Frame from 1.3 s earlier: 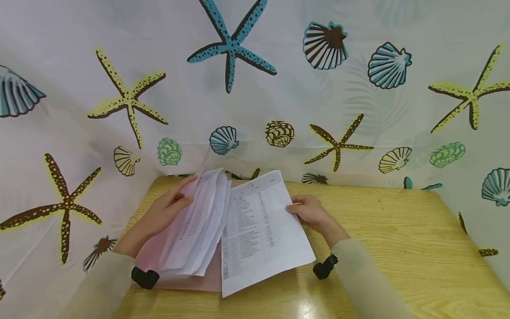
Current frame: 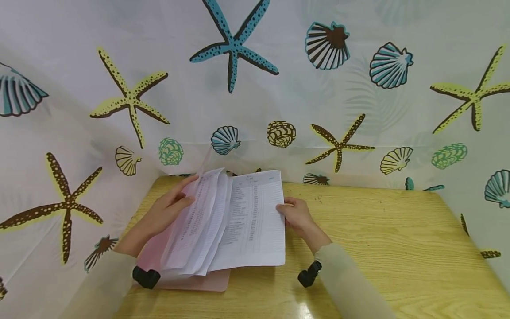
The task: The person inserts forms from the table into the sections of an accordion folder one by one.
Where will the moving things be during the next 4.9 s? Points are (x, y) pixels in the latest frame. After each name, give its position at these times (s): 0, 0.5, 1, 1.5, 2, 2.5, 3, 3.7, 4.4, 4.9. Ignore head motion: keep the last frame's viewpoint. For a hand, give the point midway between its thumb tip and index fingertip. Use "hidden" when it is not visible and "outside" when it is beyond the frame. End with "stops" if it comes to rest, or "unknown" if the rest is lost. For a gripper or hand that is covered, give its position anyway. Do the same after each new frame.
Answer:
white printed form: (248, 220) (242, 226) (242, 223) (237, 227) (235, 230) (234, 230) (232, 231) (228, 231) (223, 232) hidden
right hand: (261, 199) (254, 204) (257, 209) (244, 213) (241, 216) (238, 213) (232, 212) (223, 212) (217, 213) (229, 210)

